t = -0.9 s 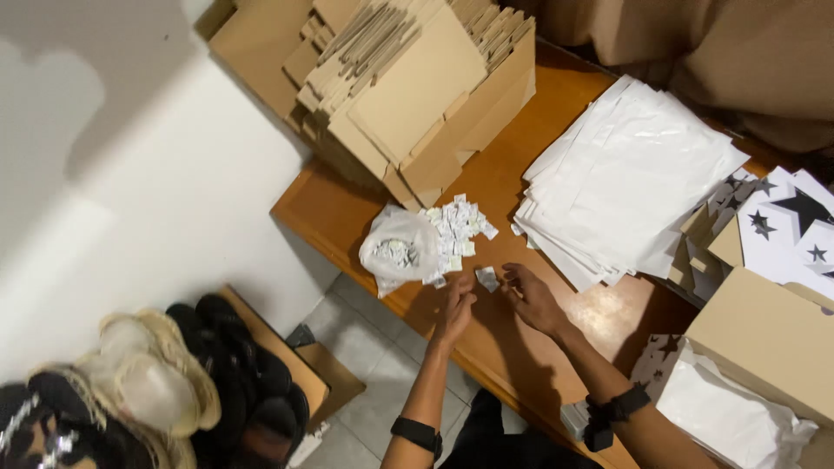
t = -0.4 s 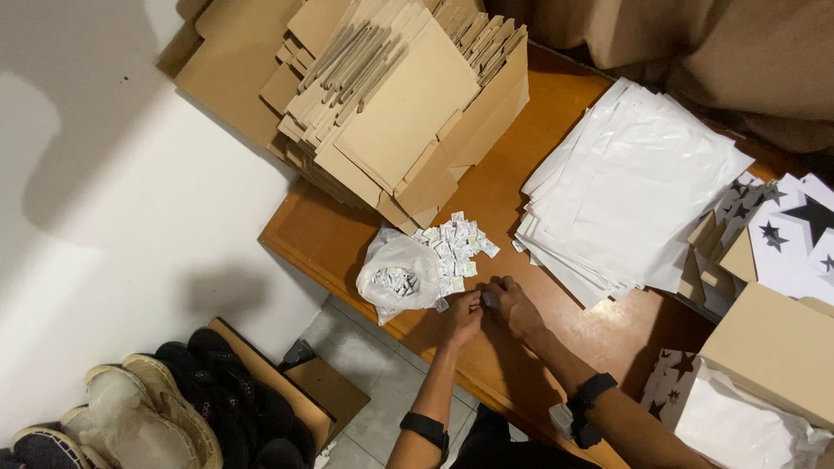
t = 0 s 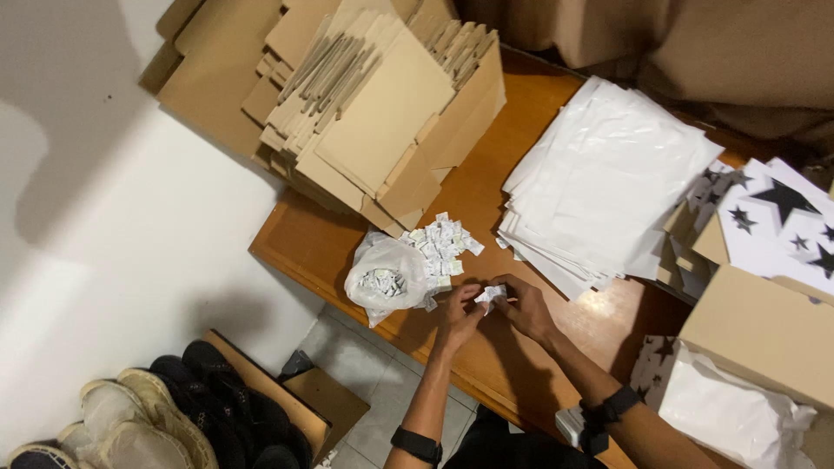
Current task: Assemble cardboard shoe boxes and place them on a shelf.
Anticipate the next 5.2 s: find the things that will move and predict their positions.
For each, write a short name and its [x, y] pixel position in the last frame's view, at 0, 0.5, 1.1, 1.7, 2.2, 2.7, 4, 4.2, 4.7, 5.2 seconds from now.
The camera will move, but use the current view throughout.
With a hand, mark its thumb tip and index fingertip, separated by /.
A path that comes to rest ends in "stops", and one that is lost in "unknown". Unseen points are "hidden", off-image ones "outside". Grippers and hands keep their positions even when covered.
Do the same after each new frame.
star-patterned shoe box: [740, 383] [740, 383] [740, 383] [771, 401] [735, 382] [746, 388] [767, 403] [768, 403] [759, 392] [751, 387]
small white silica gel packet: [495, 293] [568, 316] [717, 393] [736, 383] [736, 383] [736, 383] hidden hidden hidden hidden
small white silica gel packet: [483, 300] [466, 300] [463, 278] stops
left hand: [482, 304]/[476, 287] [532, 304]/[524, 287] [727, 399]/[723, 390] [739, 389]/[725, 358] [689, 405]/[676, 351] [724, 371]/[701, 311] [729, 407]/[718, 367] [747, 455]/[751, 407] [722, 423]/[744, 414] [712, 424]/[734, 424]
right hand: [497, 299]/[492, 282] [577, 321]/[572, 310] [751, 406]/[747, 396] outside [774, 454]/outside [828, 433]/outside outside outside/[797, 446] [783, 461]/[781, 445] [769, 461]/[760, 439]

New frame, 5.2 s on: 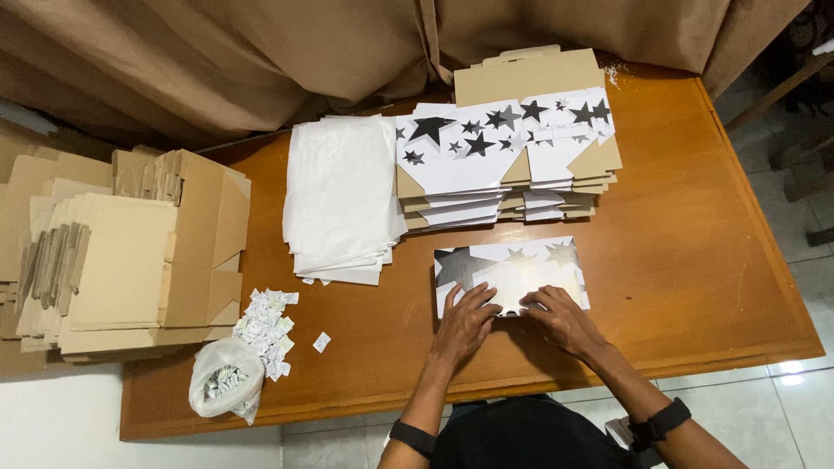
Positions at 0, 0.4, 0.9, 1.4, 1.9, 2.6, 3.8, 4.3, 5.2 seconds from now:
star-patterned shoe box: [509, 278] [510, 277] [509, 276] [510, 276] [500, 287] [490, 297] outside outside hidden
left hand: [492, 322]/[500, 312] [495, 322]/[500, 311] [499, 319]/[500, 312] [497, 323]/[499, 316] [536, 355]/[528, 344] [563, 357]/[489, 346] outside outside unknown
right hand: [539, 318]/[521, 309] [538, 327]/[509, 313] [528, 326]/[508, 310] [520, 316]/[516, 305] [581, 275]/[576, 258] [563, 309]/[539, 273] outside outside unknown

